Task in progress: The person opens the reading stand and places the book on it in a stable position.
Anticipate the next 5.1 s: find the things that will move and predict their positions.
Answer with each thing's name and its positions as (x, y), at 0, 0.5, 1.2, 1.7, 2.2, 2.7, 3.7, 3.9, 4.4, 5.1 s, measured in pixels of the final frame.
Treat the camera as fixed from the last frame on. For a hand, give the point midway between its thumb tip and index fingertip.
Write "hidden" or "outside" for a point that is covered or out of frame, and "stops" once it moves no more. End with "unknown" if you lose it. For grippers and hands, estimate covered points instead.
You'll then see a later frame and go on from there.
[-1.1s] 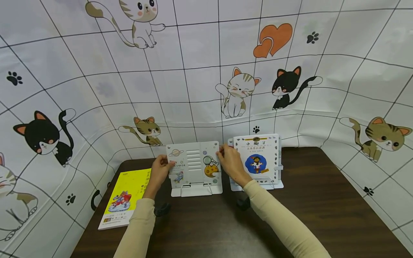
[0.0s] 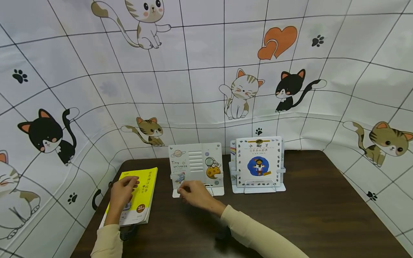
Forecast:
yellow paperback book: (134, 196) (134, 196) (136, 195) (137, 195) (136, 192) (143, 185) (180, 153) (185, 149) (191, 146) (192, 152)
left hand: (135, 177) (117, 188) (117, 190) (120, 184) (117, 182) (123, 175) (161, 161) (166, 159) (174, 156) (176, 158)
right hand: (176, 191) (158, 197) (153, 200) (156, 199) (158, 195) (163, 189) (201, 158) (206, 154) (210, 151) (211, 154)

